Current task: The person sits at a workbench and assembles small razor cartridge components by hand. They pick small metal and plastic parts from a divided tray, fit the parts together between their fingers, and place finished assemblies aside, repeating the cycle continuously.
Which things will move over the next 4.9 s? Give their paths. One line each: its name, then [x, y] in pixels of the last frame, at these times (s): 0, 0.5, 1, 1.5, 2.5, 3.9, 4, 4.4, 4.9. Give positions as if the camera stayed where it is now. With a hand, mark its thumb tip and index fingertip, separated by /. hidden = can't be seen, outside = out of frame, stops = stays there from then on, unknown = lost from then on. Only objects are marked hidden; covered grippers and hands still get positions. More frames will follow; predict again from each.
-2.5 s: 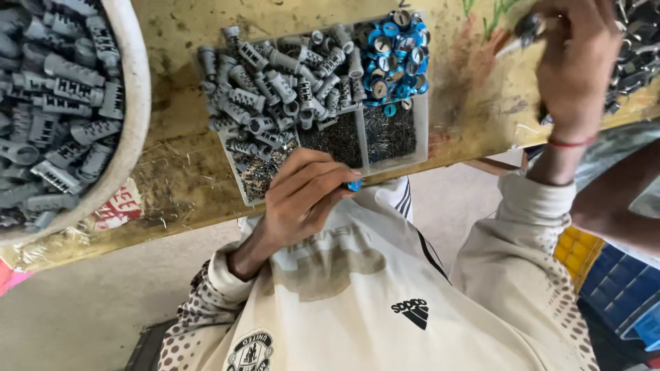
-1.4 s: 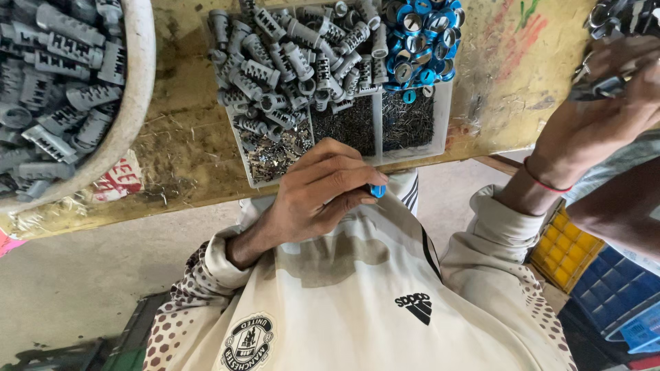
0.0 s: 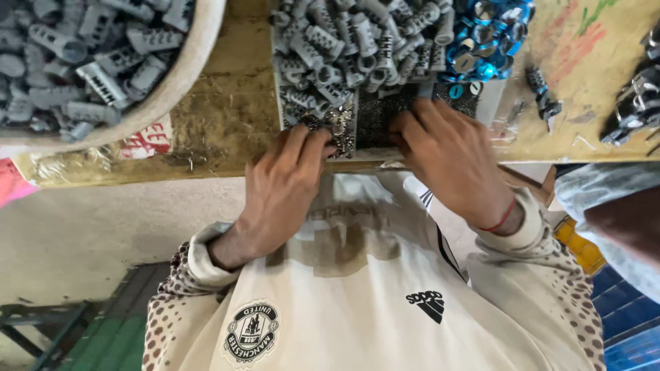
tiny metal shutter with spring and pin: hidden hidden [392, 151] [404, 159] [396, 171] [401, 170] [400, 169] [382, 186] [387, 181]
left hand: [326, 151]/[323, 138] [324, 157]/[320, 147] [380, 156]/[386, 142] [392, 162]/[398, 145] [388, 180]/[395, 166] [390, 169]/[394, 158] [391, 172]/[394, 162] [375, 187]/[379, 184] [377, 181]/[382, 178]
right hand: [398, 139]/[402, 128] [419, 130]/[415, 124] [416, 140]/[412, 142] [416, 163]/[408, 161] [453, 129]/[460, 125] [403, 168]/[413, 162] [405, 162]/[421, 158] [395, 137]/[397, 125] [407, 163]/[410, 146]

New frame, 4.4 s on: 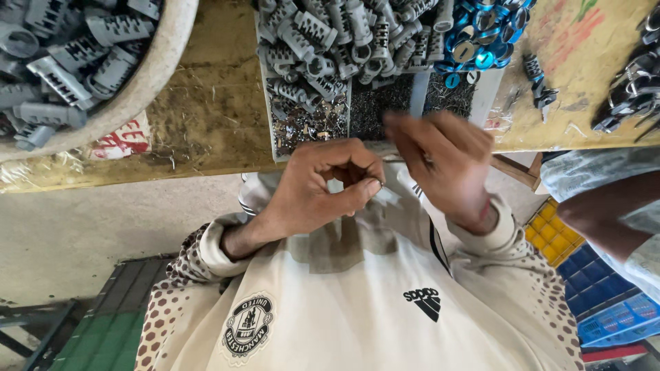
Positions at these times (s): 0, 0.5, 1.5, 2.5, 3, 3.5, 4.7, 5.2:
grey slotted lock cylinder: hidden [393, 156] [396, 169] [399, 171] [406, 189] [403, 181] hidden hidden
blue metal keyhole cap: [473, 77] [473, 77] [473, 77] [407, 169] [412, 192] [413, 183] hidden hidden
left hand: [373, 184]/[377, 180] [375, 178]/[380, 175] [393, 182]/[391, 156] [395, 179]/[391, 179] [400, 200]/[416, 168] [406, 191]/[418, 165] [338, 200]/[336, 189] [306, 143]/[303, 138]
right hand: [392, 130]/[394, 118] [405, 158]/[409, 140] [393, 168]/[415, 155] [416, 168]/[427, 156] [412, 190]/[427, 158] [552, 111]/[577, 105] [515, 122]/[517, 107] [416, 131]/[422, 121]

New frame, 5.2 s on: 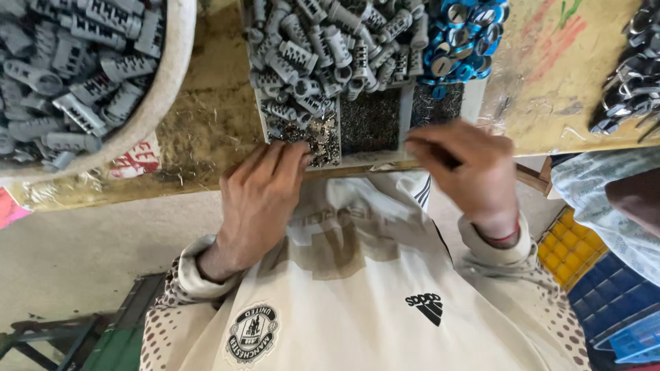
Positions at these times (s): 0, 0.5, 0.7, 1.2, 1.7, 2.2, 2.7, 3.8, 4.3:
tiny metal shutter with spring and pin: hidden hidden hidden hidden [390, 160] [373, 154] [382, 167] [390, 169] [386, 179]
left hand: [304, 157]/[301, 152] [309, 153]/[300, 147] [305, 154]/[300, 149] [305, 165]/[296, 157] [375, 166]/[380, 150] [362, 159]/[365, 144] [369, 169]/[375, 155] [375, 171]/[385, 162] [378, 183]/[383, 174]
right hand: [407, 141]/[411, 132] [379, 141]/[385, 134] [378, 143]/[381, 132] [375, 143]/[377, 133] [402, 156]/[392, 157] [393, 147]/[391, 148] [386, 163]/[395, 153] [396, 171]/[408, 164] [404, 173]/[395, 168]

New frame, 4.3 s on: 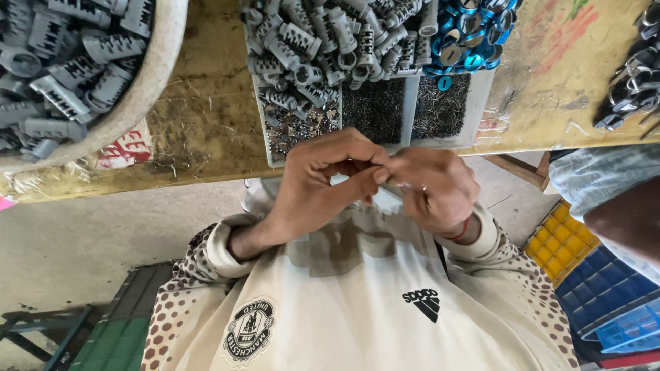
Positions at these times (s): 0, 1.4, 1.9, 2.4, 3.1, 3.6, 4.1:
blue metal keyhole cap: [443, 82] [443, 82] [443, 82] [443, 82] [443, 82] [450, 95] [455, 106]
left hand: [381, 176]/[387, 167] [373, 177]/[366, 176] [371, 169]/[370, 163] [371, 176]/[370, 173] [374, 180]/[371, 171] [373, 197]/[375, 185] [373, 187]/[389, 176]
right hand: [406, 166]/[398, 161] [393, 164]/[393, 153] [393, 162]/[389, 153] [394, 176]/[400, 162] [397, 168]/[401, 167] [447, 101]/[457, 92] [450, 113]/[468, 103]

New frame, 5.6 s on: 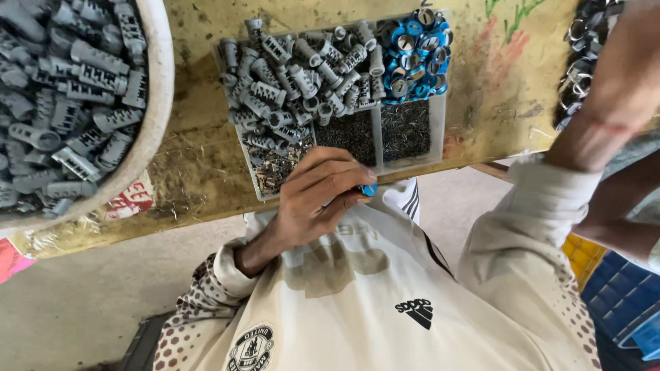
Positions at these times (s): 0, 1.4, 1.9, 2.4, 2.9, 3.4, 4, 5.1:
grey slotted lock cylinder: [363, 188] [467, 89] stops
blue metal keyhole cap: [369, 190] [469, 99] stops
tiny metal shutter with spring and pin: hidden hidden hidden [347, 164] [346, 160] [362, 165] [355, 175] [353, 173]
left hand: [367, 196]/[368, 177] [281, 172]/[277, 171] [287, 178]/[274, 179] [336, 171]/[337, 157] [337, 164]/[337, 151] [348, 174]/[348, 156] [343, 176]/[343, 161] [340, 178]/[343, 165]
right hand: [604, 6]/outside [400, 151]/[395, 141] [352, 157]/[352, 149] [371, 142]/[367, 141] [373, 151]/[366, 157] [372, 157]/[357, 162] [374, 156]/[368, 147] [369, 165]/[360, 164]

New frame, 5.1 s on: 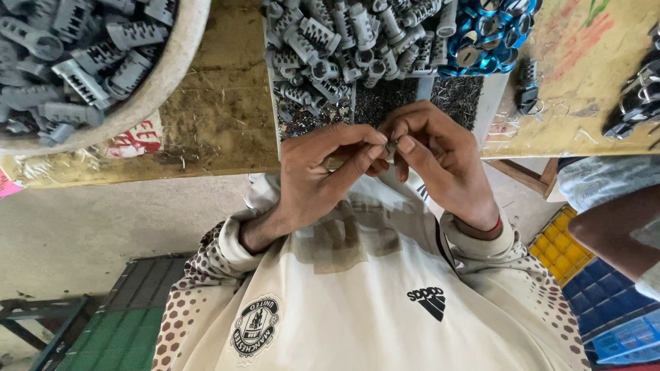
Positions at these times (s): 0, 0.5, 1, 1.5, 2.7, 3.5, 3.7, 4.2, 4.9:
tiny metal shutter with spring and pin: [388, 146] [394, 140] [391, 138] [391, 140] [389, 156] [402, 155] [403, 147] [473, 118] [386, 155]
left hand: [371, 150]/[379, 135] [378, 145]/[387, 127] [377, 141]/[383, 126] [378, 142]/[386, 129] [382, 163]/[388, 149] [389, 160]/[396, 152] [392, 150]/[405, 145] [456, 121]/[464, 132] [374, 149]/[387, 143]
right hand: [407, 140]/[395, 138] [409, 136]/[400, 134] [404, 138]/[392, 136] [401, 142]/[399, 129] [446, 127]/[451, 120] [406, 158]/[422, 149] [431, 153]/[443, 144] [550, 163]/[542, 161] [435, 126]/[446, 117]

